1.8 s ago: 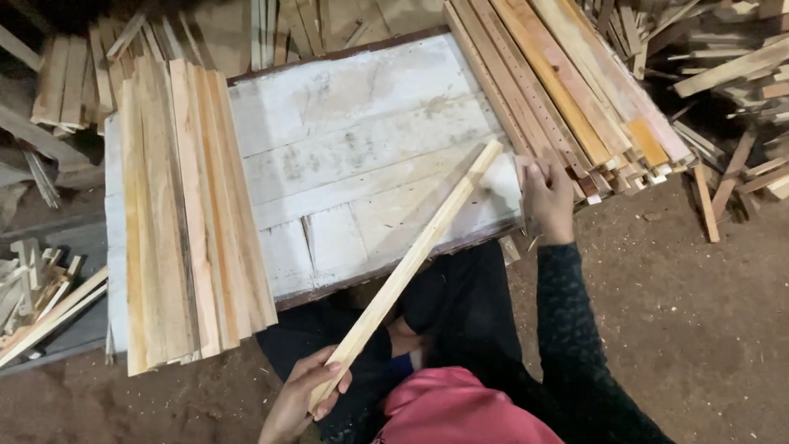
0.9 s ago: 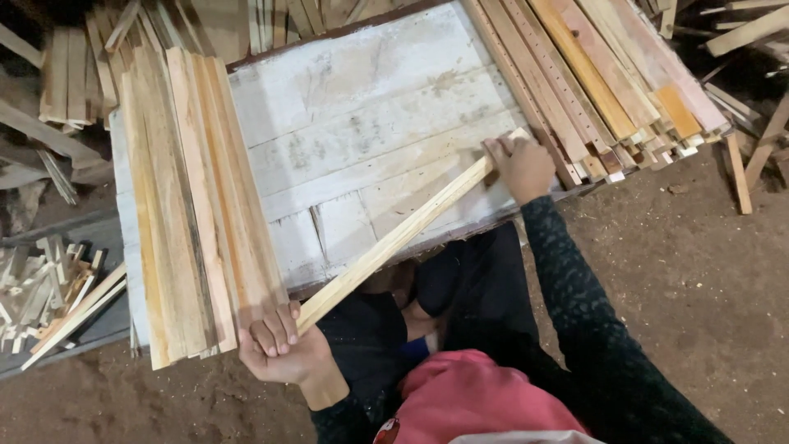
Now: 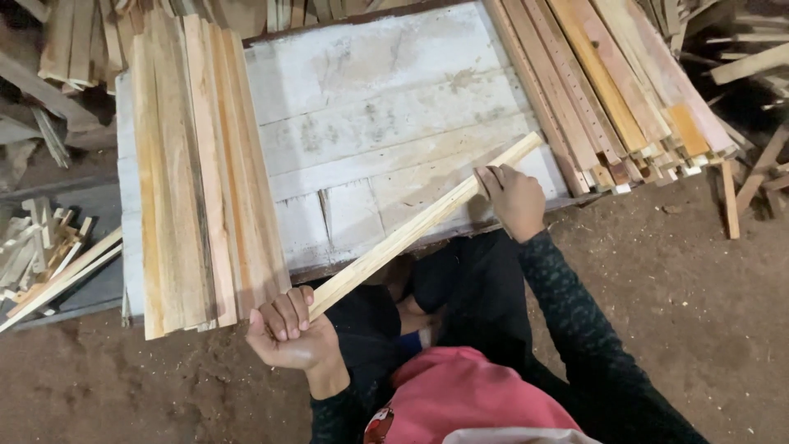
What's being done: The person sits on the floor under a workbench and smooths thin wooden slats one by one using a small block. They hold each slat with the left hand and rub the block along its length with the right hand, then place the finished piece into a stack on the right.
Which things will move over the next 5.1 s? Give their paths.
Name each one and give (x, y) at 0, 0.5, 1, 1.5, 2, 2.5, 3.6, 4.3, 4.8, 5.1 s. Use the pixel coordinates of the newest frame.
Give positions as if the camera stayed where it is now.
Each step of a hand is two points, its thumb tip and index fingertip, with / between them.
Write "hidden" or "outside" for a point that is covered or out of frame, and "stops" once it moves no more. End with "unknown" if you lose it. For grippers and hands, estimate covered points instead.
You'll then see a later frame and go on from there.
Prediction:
small sanding block: (485, 184) (522, 154) (531, 150) (529, 157) (518, 136) (517, 137) (518, 147) (533, 160) (524, 175) (519, 183)
left hand: (256, 315)/(287, 341) (256, 316)/(287, 343) (283, 315)/(310, 342) (281, 316)/(309, 346) (273, 314)/(299, 341) (272, 313)/(294, 342) (266, 313)/(291, 342) (279, 303)/(301, 332) (273, 301)/(296, 328) (271, 303)/(296, 330)
right hand: (480, 171)/(502, 193) (523, 137)/(533, 156) (529, 134)/(540, 153) (528, 144)/(534, 157) (512, 124)/(529, 140) (515, 127)/(528, 141) (516, 137)/(531, 149) (533, 146)/(546, 159) (526, 163)/(534, 177) (521, 169)/(530, 190)

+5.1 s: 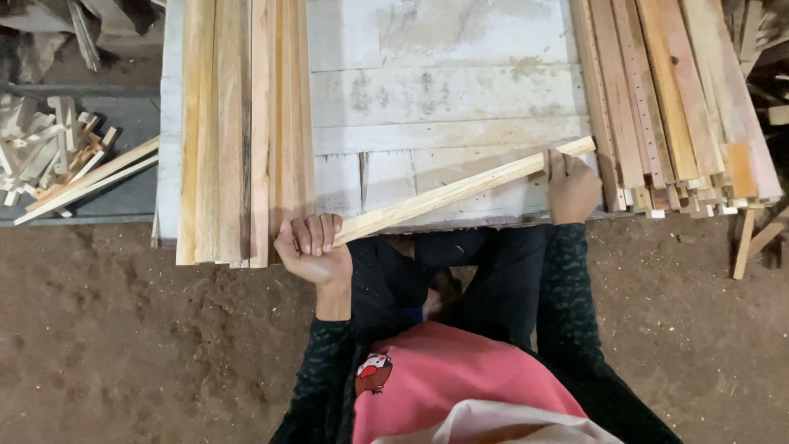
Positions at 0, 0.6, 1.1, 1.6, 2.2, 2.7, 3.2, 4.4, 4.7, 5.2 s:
small sanding block: (549, 164) (546, 170) (560, 162) (538, 171) (485, 194) (477, 192) (444, 204) (465, 197) (395, 211) (452, 201)
right hand: (555, 149)/(558, 173) (550, 161)/(554, 168) (572, 150)/(572, 163) (544, 157)/(543, 175) (485, 182)/(500, 206) (473, 180)/(492, 206) (441, 195)/(464, 220) (463, 183)/(479, 208) (390, 202)/(413, 218) (449, 187)/(466, 210)

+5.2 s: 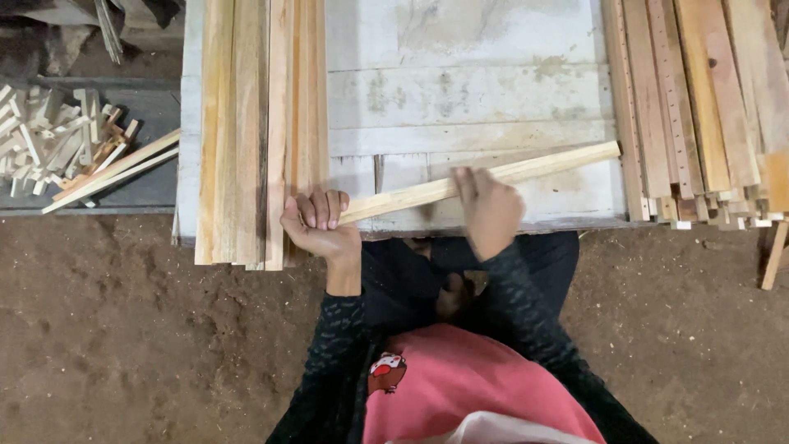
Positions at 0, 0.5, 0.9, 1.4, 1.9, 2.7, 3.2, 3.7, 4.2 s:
pale wooden slat with drilled holes: (459, 184) (457, 179) (450, 180) (449, 181) (452, 180) (457, 183) (455, 184) (453, 171) (445, 157)
small sanding block: (459, 184) (542, 162) (608, 149) (606, 147) (589, 153) (462, 179) (412, 193) (591, 177) (543, 143)
left hand: (291, 198)/(313, 228) (286, 196)/(310, 225) (282, 194)/(306, 225) (280, 197)/(307, 225) (285, 197)/(310, 226) (291, 192)/(314, 223) (292, 197)/(313, 226) (295, 204)/(304, 212) (283, 188)/(293, 195)
right hand: (455, 169)/(473, 193) (544, 148)/(551, 171) (613, 134)/(622, 152) (619, 137)/(626, 154) (597, 143)/(601, 157) (461, 168)/(477, 187) (408, 183)/(432, 202) (600, 142)/(584, 171) (541, 119)/(551, 134)

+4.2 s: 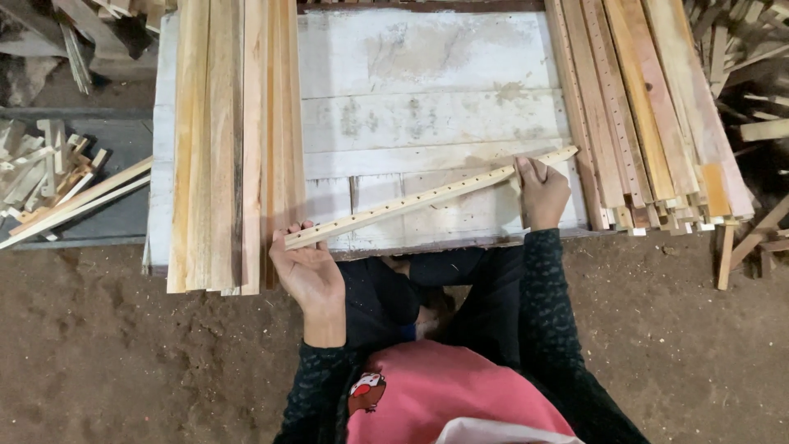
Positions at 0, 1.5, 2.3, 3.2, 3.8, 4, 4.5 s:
small sanding block: (519, 179) (548, 166) (559, 165) (465, 209) (446, 217) (465, 209) (418, 228)
left hand: (275, 233)/(284, 238) (291, 221)/(295, 230) (290, 217)/(292, 222) (296, 225)/(299, 237) (301, 231)/(304, 237) stops
right hand: (516, 157)/(525, 170) (553, 180)/(552, 149) (555, 175)/(572, 150) (469, 229)/(459, 192) (453, 231)/(445, 193) (464, 230)/(463, 188) (427, 241)/(420, 203)

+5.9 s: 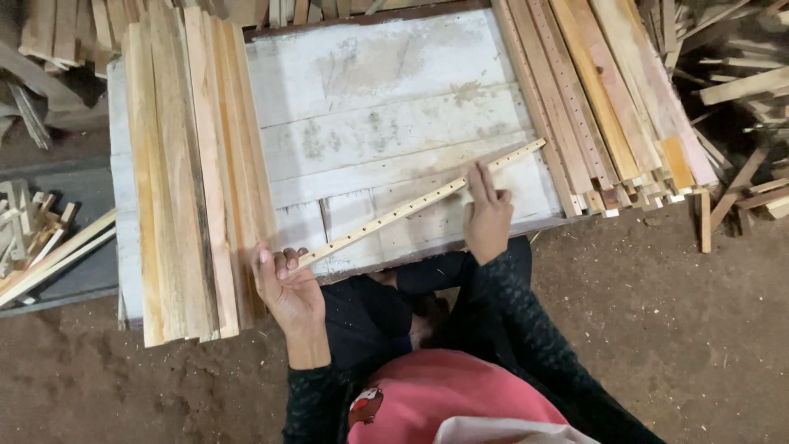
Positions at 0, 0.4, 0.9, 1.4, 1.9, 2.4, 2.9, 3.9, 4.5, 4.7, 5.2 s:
pale wooden slat with drilled holes: (409, 208) (409, 205) (411, 200) (392, 202) (398, 204) (400, 202) (401, 201) stops
small sanding block: (473, 183) (518, 157) (517, 152) (521, 140) (481, 170) (496, 164) (511, 156) (498, 163) (484, 173) (494, 163) (503, 159)
left hand: (264, 258)/(262, 247) (270, 251)/(267, 247) (272, 247)/(271, 245) (251, 254)/(259, 236) (239, 262)/(267, 278) (250, 255)/(273, 275) (250, 255)/(271, 275) (247, 261)/(272, 279) (249, 260)/(273, 280) (255, 258)/(278, 281) (264, 263)/(286, 283)
right hand: (474, 203)/(472, 167) (511, 168)/(526, 139) (517, 167)/(526, 132) (521, 142)/(521, 118) (487, 198)/(480, 159) (504, 179)/(499, 146) (509, 165)/(519, 141) (503, 191)/(501, 152) (491, 192)/(483, 162) (508, 182)/(496, 148) (510, 177)/(506, 143)

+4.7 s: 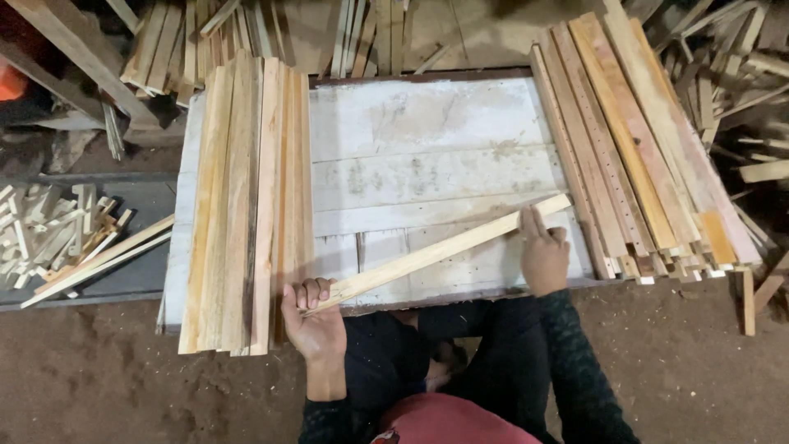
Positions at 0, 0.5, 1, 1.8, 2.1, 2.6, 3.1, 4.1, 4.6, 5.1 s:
small sanding block: (525, 222) (535, 219) (487, 237) (530, 215) (526, 220) (474, 241) (452, 249) (402, 276) (482, 245) (481, 245)
left hand: (286, 287)/(303, 312) (293, 292)/(310, 315) (293, 292)/(311, 314) (294, 293)/(309, 316) (292, 293)/(312, 316) (295, 290)/(313, 313) (296, 289)/(314, 312) (295, 290)/(313, 312) (299, 289)/(315, 312) (302, 288)/(317, 311)
right hand: (537, 242)/(528, 208) (540, 237)/(539, 204) (497, 256)/(486, 222) (537, 234)/(537, 200) (529, 237)/(534, 203) (481, 258)/(473, 225) (461, 264)/(449, 235) (408, 294)/(394, 262) (492, 263)/(487, 230) (493, 261)/(486, 230)

